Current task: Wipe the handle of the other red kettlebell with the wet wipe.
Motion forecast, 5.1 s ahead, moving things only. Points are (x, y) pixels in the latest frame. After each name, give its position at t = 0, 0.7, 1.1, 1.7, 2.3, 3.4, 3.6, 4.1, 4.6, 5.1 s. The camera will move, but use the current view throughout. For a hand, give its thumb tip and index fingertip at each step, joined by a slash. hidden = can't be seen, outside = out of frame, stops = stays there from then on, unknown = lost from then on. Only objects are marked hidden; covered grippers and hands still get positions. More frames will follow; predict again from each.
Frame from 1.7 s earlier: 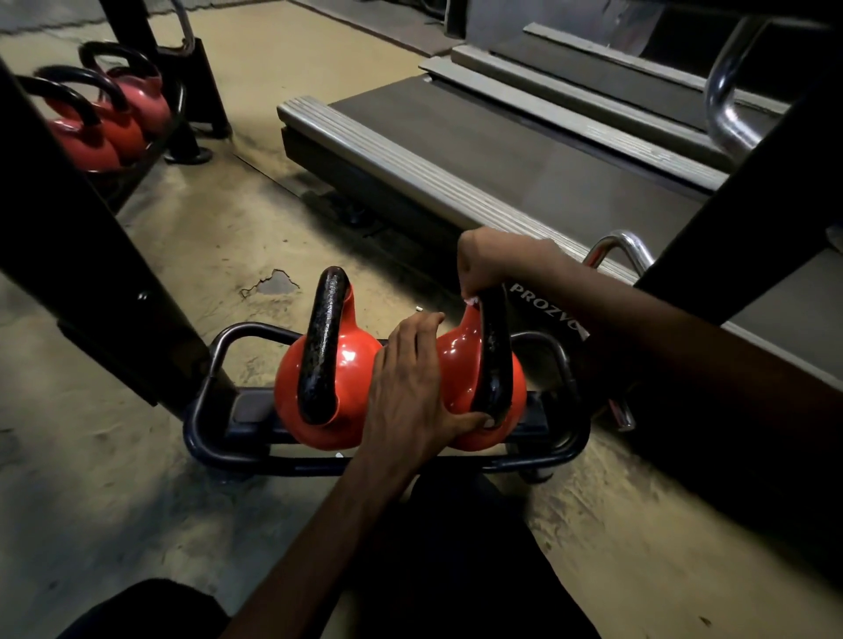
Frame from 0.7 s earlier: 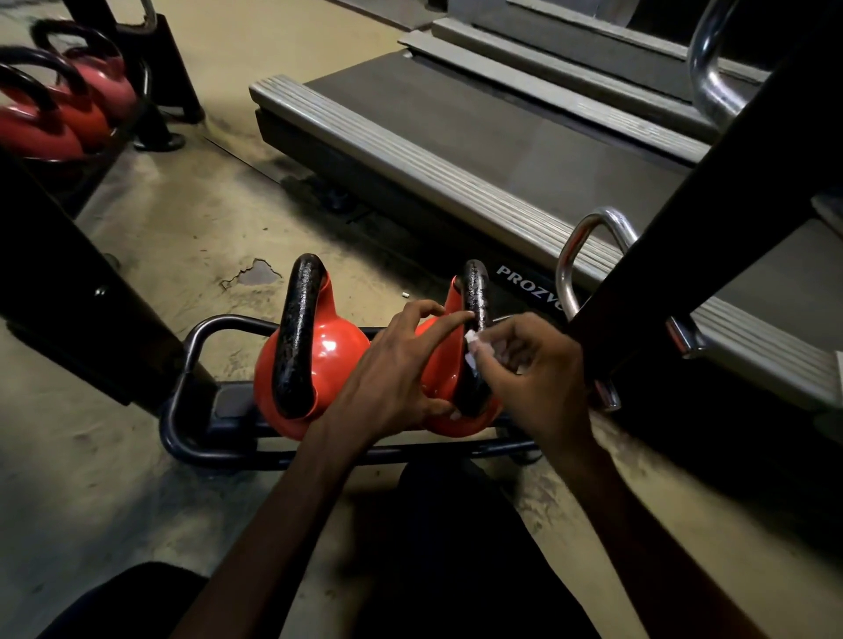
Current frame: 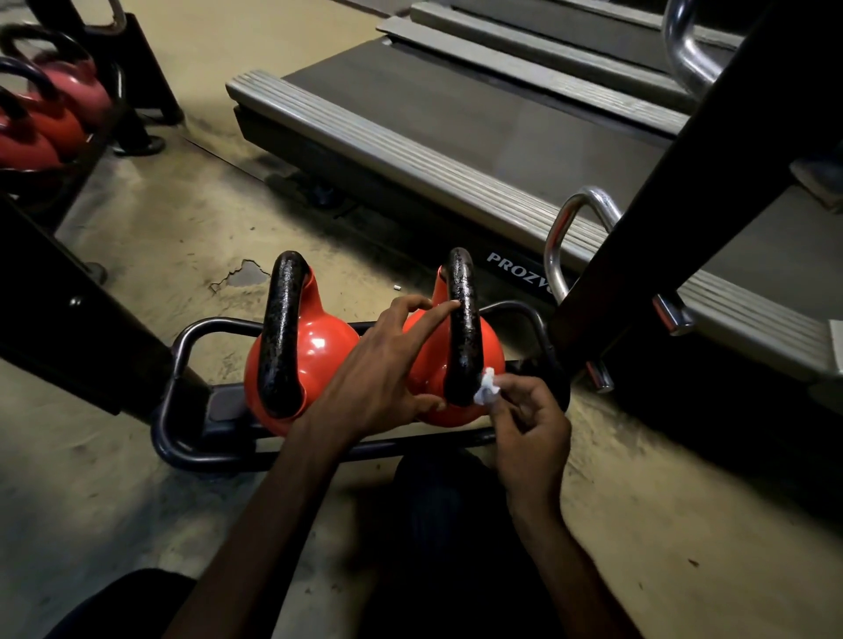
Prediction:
white wet wipe: (486, 387) hidden hidden (443, 325) (480, 287) (474, 260) (459, 282) (431, 268) (433, 262) (469, 250)
left hand: (442, 412)/(456, 300) (459, 408)/(457, 299) (460, 407)/(455, 298) (460, 406)/(455, 297) (460, 405)/(455, 297) (462, 409)/(455, 297) (458, 405)/(425, 286) (456, 400)/(397, 269) (461, 398)/(387, 266) (462, 404)/(406, 267)
right hand: (484, 391)/(489, 386) (471, 356)/(454, 345) (467, 353)/(448, 348) (470, 347)/(442, 336) (470, 297)/(463, 284) (474, 261)/(476, 264) (462, 274)/(468, 279) (440, 278)/(446, 270) (436, 261)/(437, 262) (472, 258)/(469, 255)

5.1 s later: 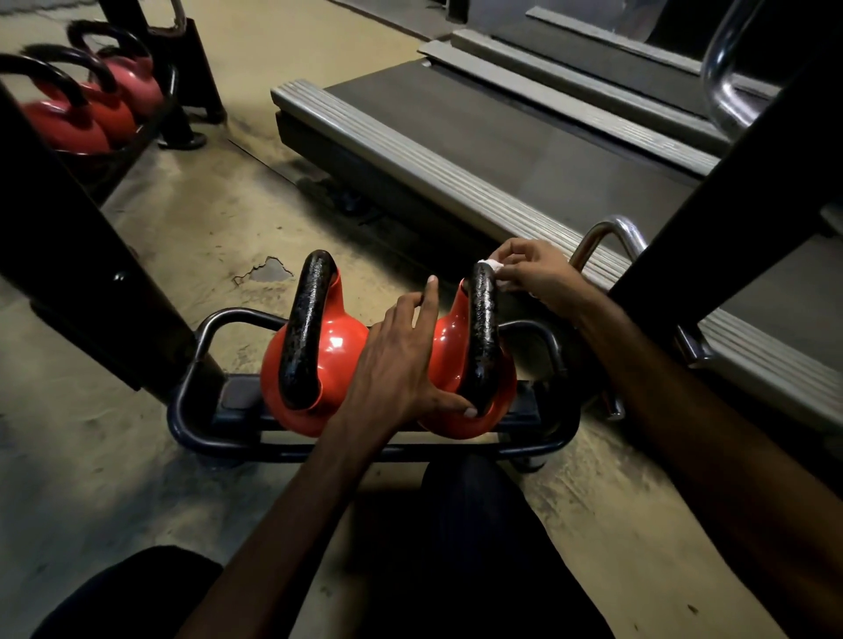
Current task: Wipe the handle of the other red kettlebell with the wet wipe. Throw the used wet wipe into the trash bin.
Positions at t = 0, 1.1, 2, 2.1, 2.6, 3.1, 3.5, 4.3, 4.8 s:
white wet wipe: (493, 266) (497, 404) (499, 348) (500, 342) (501, 314) (492, 267) (530, 298) hidden hidden
left hand: (474, 415)/(432, 275) (445, 413)/(482, 302) (477, 413)/(486, 305) (477, 413)/(485, 304) (476, 415)/(485, 304) (476, 414)/(485, 305) (501, 418)/(514, 297) unknown
right hand: (495, 274)/(493, 271) (501, 412)/(502, 408) (479, 360)/(457, 340) (477, 359)/(460, 341) (502, 321)/(503, 318) (489, 280)/(489, 277) (531, 308)/(535, 302) unknown

